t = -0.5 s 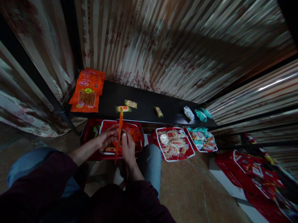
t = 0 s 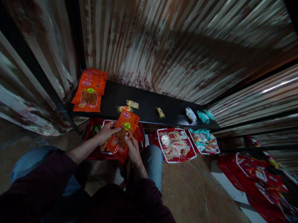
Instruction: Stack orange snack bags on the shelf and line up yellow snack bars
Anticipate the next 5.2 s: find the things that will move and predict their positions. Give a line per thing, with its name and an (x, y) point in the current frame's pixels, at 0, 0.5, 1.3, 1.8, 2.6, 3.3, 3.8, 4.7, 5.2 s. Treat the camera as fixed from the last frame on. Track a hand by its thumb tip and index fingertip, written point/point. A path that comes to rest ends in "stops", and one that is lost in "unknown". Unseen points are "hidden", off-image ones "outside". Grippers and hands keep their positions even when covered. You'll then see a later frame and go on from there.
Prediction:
orange snack bag: (123, 134) (119, 125) (109, 120) (100, 110) (90, 98) stops
left hand: (123, 129)/(120, 125) (115, 118)/(111, 120) (103, 113)/(102, 116) (93, 104)/(92, 101) (83, 99)/(83, 95) (87, 100)/(85, 96) (89, 102)/(84, 94) unknown
right hand: (126, 137)/(122, 132) (121, 137)/(120, 132) (113, 129)/(111, 128) (105, 116)/(103, 114) (96, 107)/(98, 101) (94, 109)/(97, 101) (95, 110)/(97, 102) (126, 143)/(126, 144) (124, 143)/(124, 142)

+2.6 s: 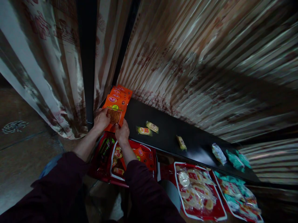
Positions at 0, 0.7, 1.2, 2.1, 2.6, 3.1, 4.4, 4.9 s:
orange snack bag: (139, 157) (139, 157) (139, 157) (137, 161) (138, 161) (139, 162) (139, 170) (141, 177)
right hand: (118, 125)/(120, 118) (115, 125)/(120, 118) (117, 127)/(120, 120) (135, 168)/(135, 169) (135, 168)/(134, 167) unknown

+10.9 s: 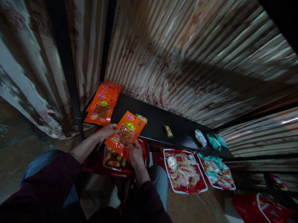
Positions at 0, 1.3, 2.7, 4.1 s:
orange snack bag: (126, 133) (106, 111) (102, 109) (101, 106)
left hand: (122, 132)/(120, 131) (101, 112)/(99, 104) (105, 115)/(102, 106) (109, 113)/(107, 105)
right hand: (128, 144)/(129, 138) (113, 117)/(112, 113) (111, 112)/(111, 111) (115, 123)/(114, 116)

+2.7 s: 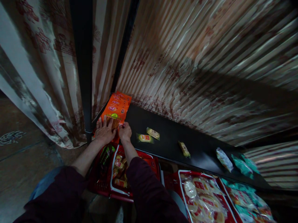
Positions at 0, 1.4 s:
right hand: (121, 126)/(120, 124) (125, 139)/(125, 131)

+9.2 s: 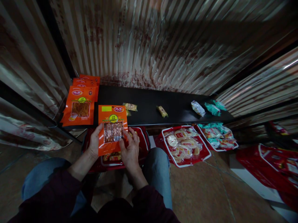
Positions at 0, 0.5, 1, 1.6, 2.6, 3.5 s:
orange snack bag: (113, 129) (109, 126) (109, 122) (106, 119) (78, 108) (83, 110)
left hand: (105, 124)/(113, 124) (96, 122)/(110, 120) unknown
right hand: (123, 140)/(123, 131) (102, 147)/(113, 130) (106, 148)/(110, 128) (107, 132)/(104, 125) (92, 118)/(92, 110) unknown

